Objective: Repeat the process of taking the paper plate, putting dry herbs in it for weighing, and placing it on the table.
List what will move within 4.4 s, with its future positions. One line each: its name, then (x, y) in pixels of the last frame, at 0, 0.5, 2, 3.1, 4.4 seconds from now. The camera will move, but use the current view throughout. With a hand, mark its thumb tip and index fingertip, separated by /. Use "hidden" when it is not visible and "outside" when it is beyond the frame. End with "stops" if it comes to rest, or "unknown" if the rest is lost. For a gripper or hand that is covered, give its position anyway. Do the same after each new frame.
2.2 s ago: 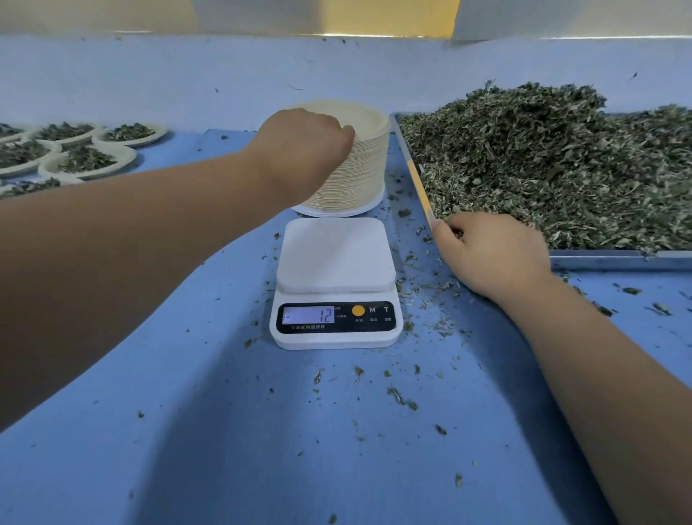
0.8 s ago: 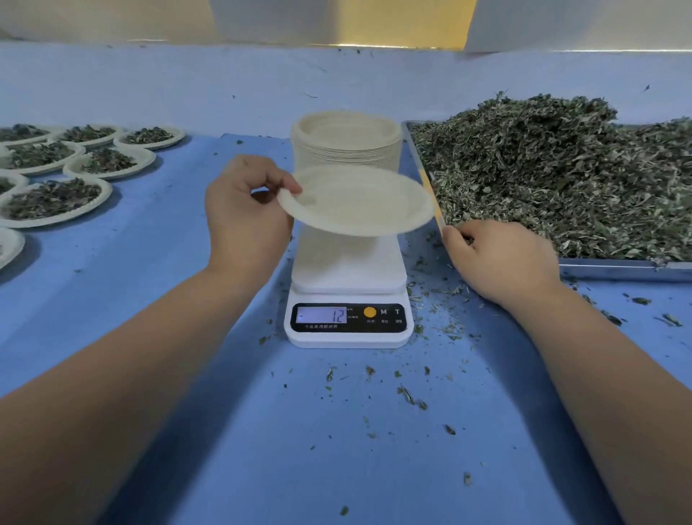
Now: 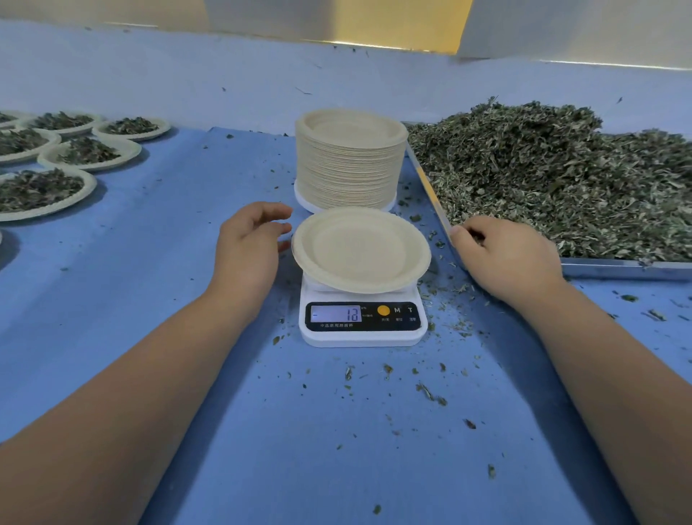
handful of dried herbs: hidden hidden hidden (479, 202) (451, 137)
left hand: (271, 228)/(290, 212) (270, 223)/(294, 222) (273, 227)/(298, 226) (276, 228)/(302, 228) (277, 227)/(305, 227)
right hand: (458, 224)/(463, 242) (403, 183)/(420, 198) (466, 187)/(472, 205) (461, 192)/(475, 197) (434, 131)/(432, 129)

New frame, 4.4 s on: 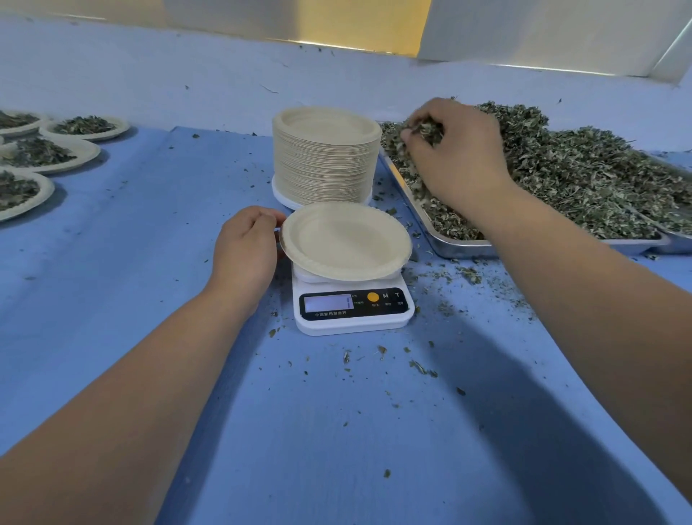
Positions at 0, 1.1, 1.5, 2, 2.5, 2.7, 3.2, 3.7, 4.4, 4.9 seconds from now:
handful of dried herbs: (425, 133) (350, 221) (351, 222) (348, 223) (345, 223) (344, 226) (346, 225) (347, 226) (344, 236) (344, 236)
right hand: (410, 128)/(408, 126) (334, 133)/(357, 176) (341, 127)/(372, 179) (327, 145)/(356, 157) (316, 154)/(335, 168) (312, 147)/(339, 171) (360, 181)/(338, 176) (352, 177)/(364, 187) (368, 140)/(377, 182) (437, 163)/(438, 178)

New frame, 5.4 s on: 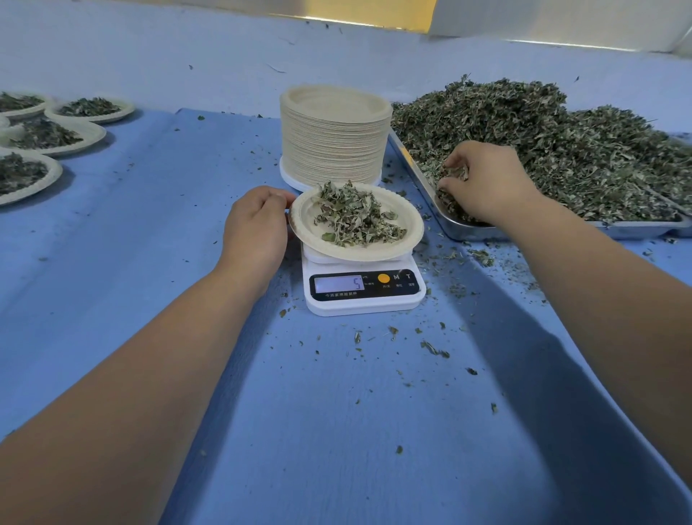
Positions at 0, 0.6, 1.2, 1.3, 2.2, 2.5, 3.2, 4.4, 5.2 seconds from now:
beige paper plate: (357, 222) (357, 222) (357, 222) (357, 222) (357, 222) (357, 222) (355, 223) (233, 207) (158, 150)
handful of dried herbs: (355, 217) (355, 217) (355, 217) (355, 217) (355, 217) (355, 217) (353, 217) (229, 201) (156, 147)
pinch of dried herbs: hidden (461, 175) (461, 179) (468, 172) (392, 207) (392, 207) (389, 216) hidden hidden
left hand: (275, 202)/(303, 206) (275, 205)/(303, 205) (275, 205)/(303, 205) (274, 206)/(303, 204) (276, 202)/(304, 206) (268, 203)/(285, 194) (279, 201)/(298, 200) (172, 193)/(182, 175) (96, 148)/(92, 137)
right hand: (442, 177)/(449, 163) (433, 175)/(443, 176) (448, 177)/(454, 176) (450, 168)/(456, 173) (374, 164)/(380, 169) (413, 130)/(412, 143) (400, 184)/(403, 217) (248, 252)/(281, 221) (151, 172)/(204, 161)

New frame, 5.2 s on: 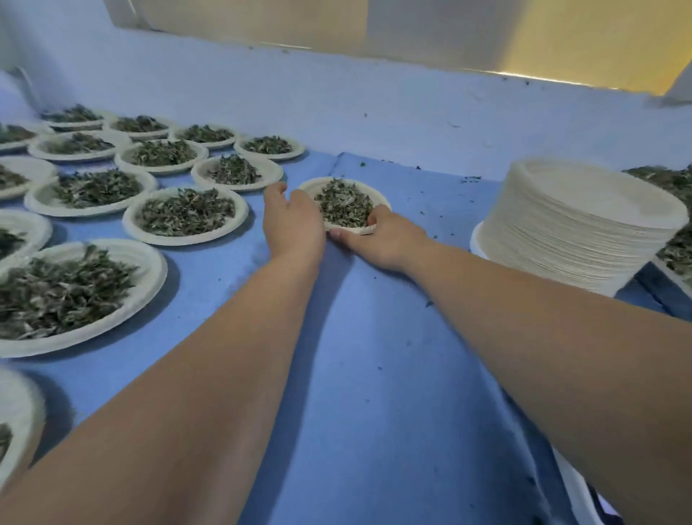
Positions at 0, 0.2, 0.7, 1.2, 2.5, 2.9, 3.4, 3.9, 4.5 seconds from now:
beige paper plate: (343, 206) (336, 186) (346, 162) (337, 157) (342, 159) stops
beige paper plate: (598, 194) (598, 194) (598, 194) (598, 194) (598, 194) (598, 194) (598, 194) (598, 194) (620, 193)
handful of dried herbs: (342, 202) (335, 184) (345, 159) (337, 155) (344, 156) stops
left hand: (291, 199)/(286, 185) (286, 183)/(283, 162) (300, 192)/(312, 187) (307, 191)/(323, 187) (379, 249)/(378, 251) (405, 313)/(404, 314) (532, 314)/(524, 271) (661, 245)/(670, 213) (607, 224)/(627, 236)
right hand: (332, 228)/(373, 217) (323, 202)/(365, 196) (331, 173)/(374, 166) (327, 163)/(365, 160) (383, 237)/(407, 219) (417, 299)/(429, 292) outside/(666, 311) outside outside

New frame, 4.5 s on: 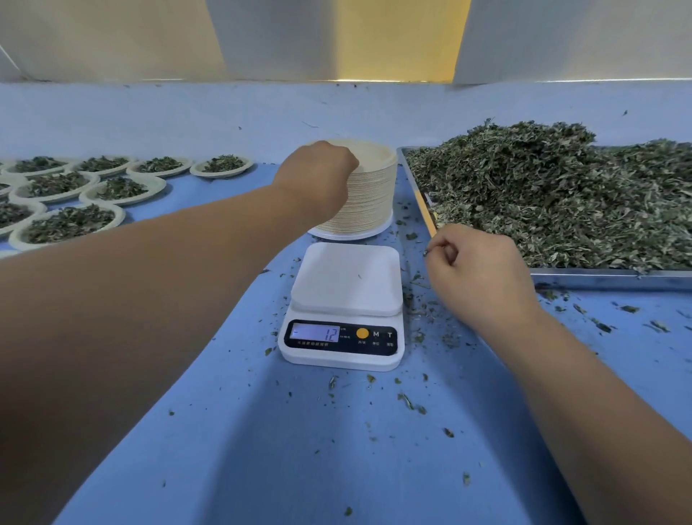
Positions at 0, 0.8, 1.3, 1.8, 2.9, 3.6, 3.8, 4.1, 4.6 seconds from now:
beige paper plate: (353, 156) (381, 200) (348, 267) (348, 278) stops
handful of dried herbs: hidden hidden hidden hidden (464, 223) (363, 205) (334, 282) (344, 279) (344, 279)
left hand: (325, 175)/(338, 180) (310, 208)/(322, 201) (294, 261)/(303, 249) (260, 260)/(270, 233) (287, 242)/(297, 251) (285, 246)/(296, 238) (284, 239)/(297, 235) (284, 245)/(300, 232) (291, 250)/(306, 235)
right hand: (442, 247)/(431, 254) (454, 239)/(443, 240) (440, 253)/(441, 234) (434, 225)/(454, 231) (450, 214)/(467, 238) (357, 169)/(361, 186) (306, 245)/(315, 239) (376, 192)/(383, 213) (444, 234)/(467, 267)

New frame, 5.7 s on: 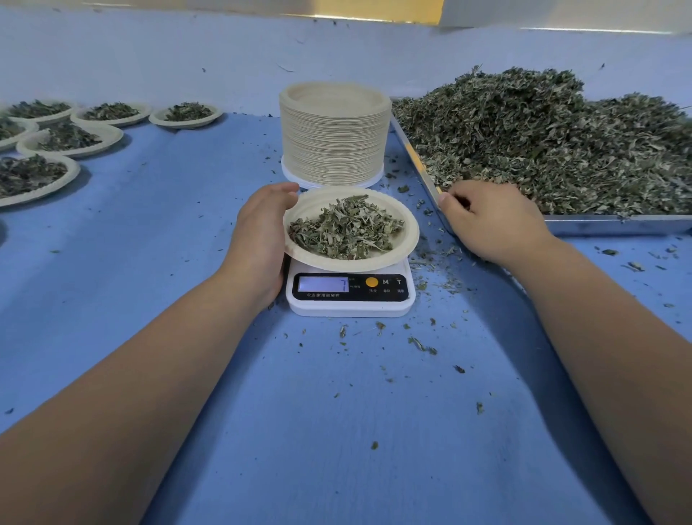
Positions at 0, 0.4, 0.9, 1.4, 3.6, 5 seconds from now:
beige paper plate: (350, 228) (350, 228) (350, 228) (345, 229) (150, 142) (140, 140)
handful of dried herbs: (346, 228) (346, 228) (346, 228) (339, 229) (147, 141) (137, 139)
left hand: (292, 202)/(304, 190) (290, 204)/(303, 188) (290, 202)/(302, 189) (284, 189)/(297, 182) (133, 198)/(162, 198) (142, 191)/(153, 174)
right hand: (442, 193)/(455, 214) (447, 190)/(450, 208) (458, 183)/(455, 199) (392, 220)/(393, 216) (151, 157)/(192, 143) (177, 162)/(192, 141)

